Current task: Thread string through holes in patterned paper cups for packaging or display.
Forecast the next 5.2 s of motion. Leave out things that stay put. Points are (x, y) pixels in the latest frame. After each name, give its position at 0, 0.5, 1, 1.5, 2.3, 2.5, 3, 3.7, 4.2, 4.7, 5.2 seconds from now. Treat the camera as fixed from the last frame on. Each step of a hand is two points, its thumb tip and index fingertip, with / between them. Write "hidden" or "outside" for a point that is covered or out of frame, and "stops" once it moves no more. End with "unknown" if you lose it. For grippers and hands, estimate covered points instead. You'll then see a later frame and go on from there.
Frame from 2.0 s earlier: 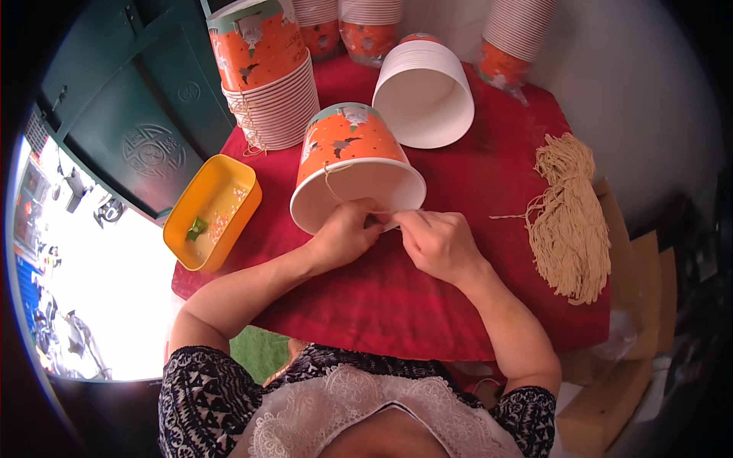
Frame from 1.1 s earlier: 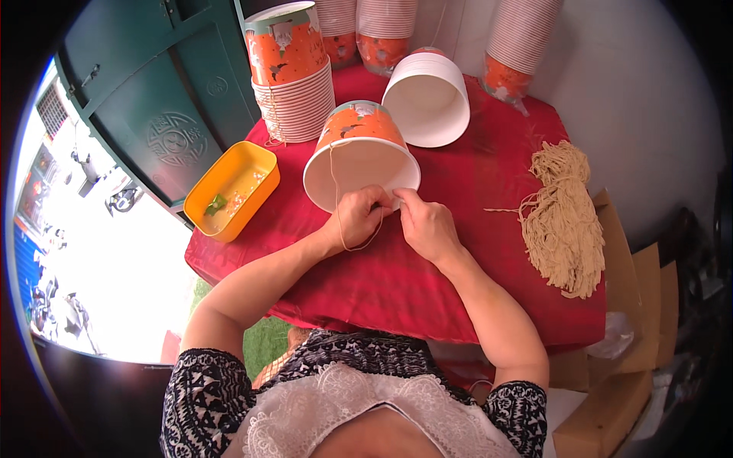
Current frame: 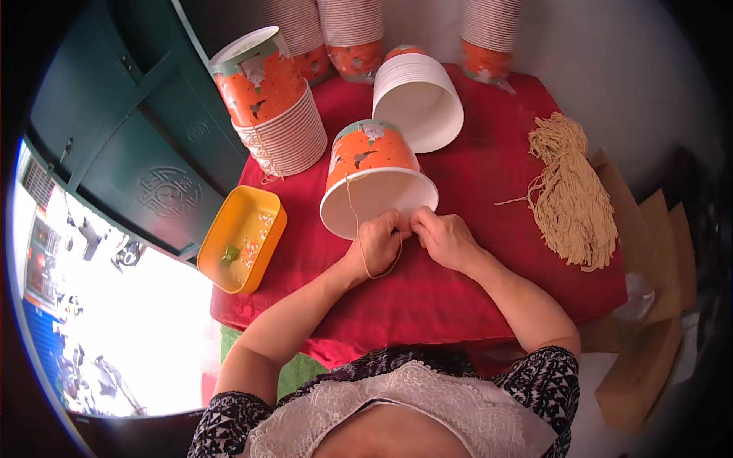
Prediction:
orange patterned paper cup: (376, 177) (374, 182) (369, 180) (364, 179) (373, 176) (372, 175) (371, 177) (369, 177) stops
beige string piece: (363, 254) (363, 257) (360, 248) (360, 248) (373, 246) (370, 245) (366, 247) (364, 249) (361, 243) (364, 240) (370, 236)
left hand: (406, 233)/(403, 230) (402, 233)/(399, 233) (398, 226)/(395, 227) (398, 229)/(396, 225) (395, 223)/(399, 213) (392, 222)/(394, 213) (397, 222)/(393, 216) (396, 226)/(392, 219) (380, 215)/(381, 215) (399, 221)/(395, 228) (402, 223)/(397, 224)
right hand: (416, 225)/(419, 222) (415, 230)/(416, 228) (409, 235)/(410, 229) (410, 224)/(409, 220) (413, 212)/(406, 203) (413, 213)/(405, 202) (410, 217)/(404, 209) (408, 225)/(407, 218) (418, 236)/(415, 230) (416, 238)/(413, 230) (416, 232)/(420, 228)

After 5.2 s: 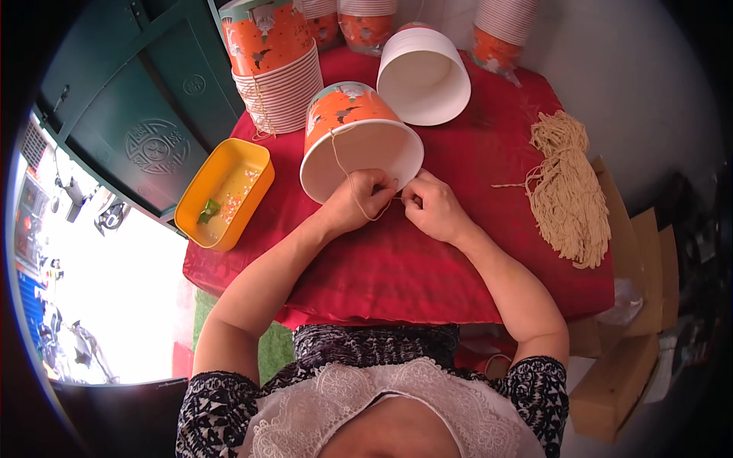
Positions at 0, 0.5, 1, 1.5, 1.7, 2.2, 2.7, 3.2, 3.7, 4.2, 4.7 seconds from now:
beige string piece: (359, 203) (359, 197) (382, 177) (371, 183) (373, 187) (369, 200) (375, 199) (378, 196) (377, 194) (372, 196) (372, 196)
left hand: (393, 192)/(387, 193) (391, 188)/(388, 195) (391, 187)/(389, 195) (389, 190)/(388, 193) (390, 199)/(389, 195) (388, 191)/(385, 190) (398, 188)/(398, 189) (393, 181)/(392, 183) (385, 175)/(398, 179) (385, 189)/(386, 183) (384, 192)/(383, 191)
right hand: (406, 203)/(411, 199) (390, 225)/(389, 211) (407, 205)/(417, 202) (405, 199)/(409, 196) (404, 197)/(408, 196) (424, 196)/(426, 194) (405, 191)/(407, 178) (403, 190)/(405, 186) (399, 181)/(403, 183) (399, 183)/(404, 185) (398, 187)/(403, 186)

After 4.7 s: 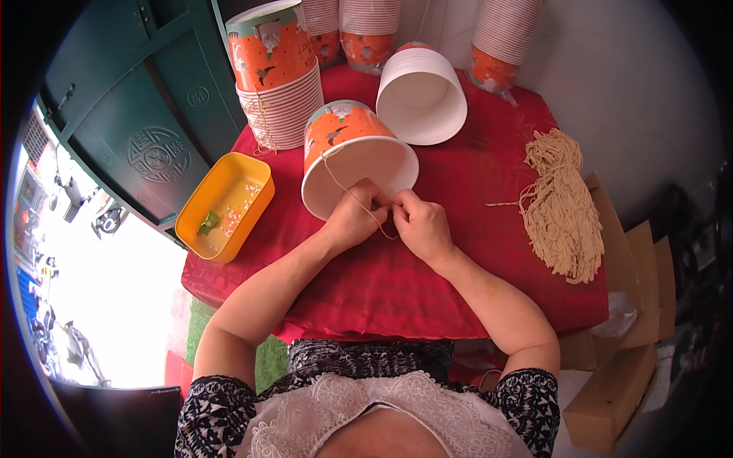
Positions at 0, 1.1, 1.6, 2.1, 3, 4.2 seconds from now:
orange patterned paper cup: (357, 156) (363, 154) (361, 154) (356, 153) (361, 150) (299, 165)
beige string piece: (370, 213) (370, 213) (372, 211) (366, 204) (363, 191) (328, 252)
left hand: (382, 210)/(381, 208) (383, 212)/(382, 208) (384, 211)/(382, 207) (377, 204)/(374, 204) (379, 202)/(375, 205) (269, 184)/(281, 162)
right hand: (396, 205)/(400, 204) (398, 204)/(397, 205) (397, 205)/(397, 206) (402, 211)/(401, 208) (406, 184)/(411, 195) (398, 198)/(399, 172)

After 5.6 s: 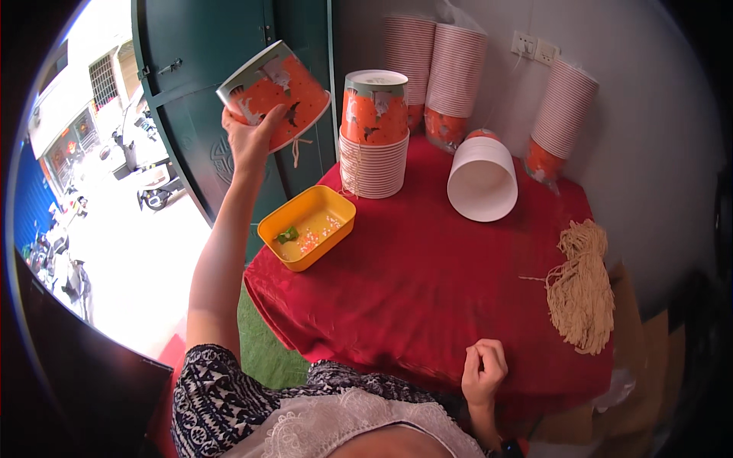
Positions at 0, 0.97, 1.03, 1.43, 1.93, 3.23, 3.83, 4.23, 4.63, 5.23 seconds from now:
orange patterned paper cup: (276, 97) (352, 57) (357, 57) (372, 67) (377, 86) (374, 104) (378, 109) (385, 114) (379, 108) (379, 108)
beige string piece: (295, 151) (357, 95) (361, 95) (364, 110) (368, 129) hidden hidden hidden hidden hidden
left hand: (283, 107)/(238, 103) (350, 61)/(323, 53) (358, 64)/(331, 53) (372, 73)/(345, 57) (376, 98)/(351, 70) (349, 73)/(329, 60) (416, 74)/(407, 71) (418, 77)/(414, 78) (426, 76)/(423, 71) (448, 231)/(441, 236)
right hand: (473, 348)/(474, 350) (467, 342)/(468, 345) (467, 342)/(469, 346) (468, 342)/(469, 345) (469, 342)/(470, 346) (466, 342)/(468, 346) (468, 345)/(468, 348) (469, 347)/(473, 350) (463, 344)/(466, 348) (494, 289)/(499, 281)

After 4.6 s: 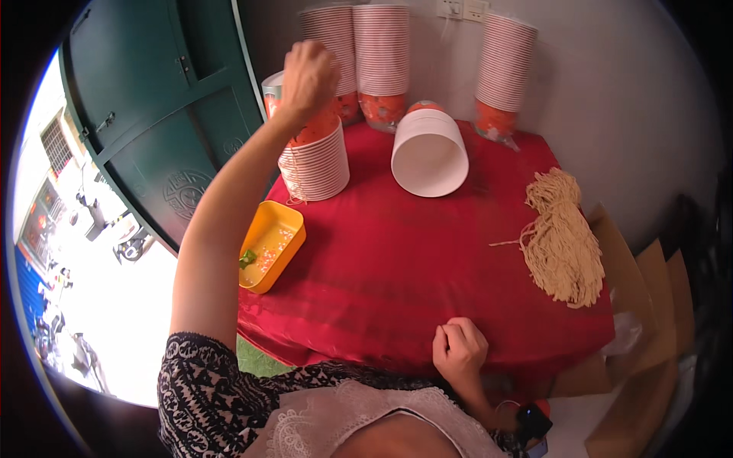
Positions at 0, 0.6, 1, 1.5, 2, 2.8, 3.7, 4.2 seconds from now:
orange patterned paper cup: (429, 163) (429, 163) (429, 163) (420, 171) (429, 182) (440, 184) (430, 222) (408, 204)
short stack of nested paper cups: (428, 147) (428, 147) (428, 147) (419, 149) (427, 159) (433, 158) (423, 163) (423, 163)
left hand: (337, 65)/(332, 61) (400, 216)/(395, 222) (407, 224)/(403, 228) (408, 227)/(405, 228) (402, 218)/(400, 224) (403, 209)/(404, 197) (385, 199)/(382, 198) (367, 205)/(362, 206)
right hand: (441, 328)/(445, 332) (459, 267)/(461, 257) (456, 181)/(469, 171) (455, 171)/(453, 165) (463, 185)/(474, 183) (476, 198)/(485, 202) (472, 207)/(473, 205) (460, 223)/(463, 237)

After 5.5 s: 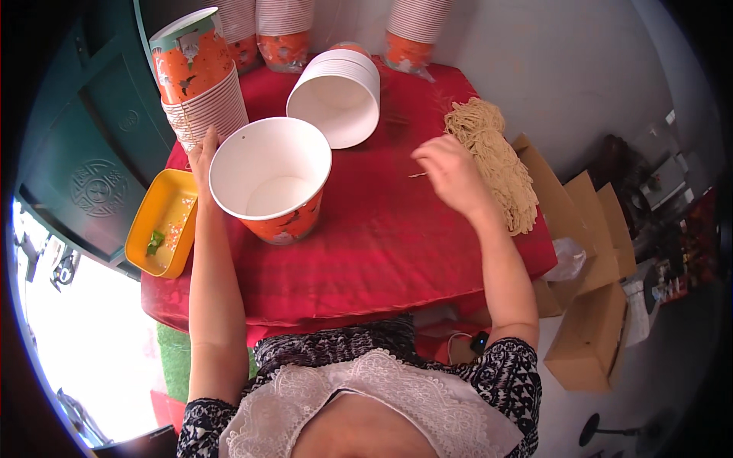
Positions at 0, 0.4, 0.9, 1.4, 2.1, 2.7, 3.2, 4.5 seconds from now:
beige string piece: hidden hidden (461, 167) (436, 190) (410, 213) (409, 228) (402, 235) (406, 220)
left hand: (212, 127)/(228, 143) (219, 126)/(234, 142) (215, 123)/(234, 141) (183, 120)/(190, 130) (354, 273)/(347, 268) (320, 264)/(316, 269) (297, 245)/(292, 258) (288, 182)/(306, 151)
right hand: (423, 159)/(420, 155) (471, 174)/(471, 172) (472, 173)/(472, 174) (424, 206)/(418, 213) (378, 243)/(372, 249) (333, 272)/(338, 263) (318, 265)/(322, 266) (324, 207)/(328, 216)

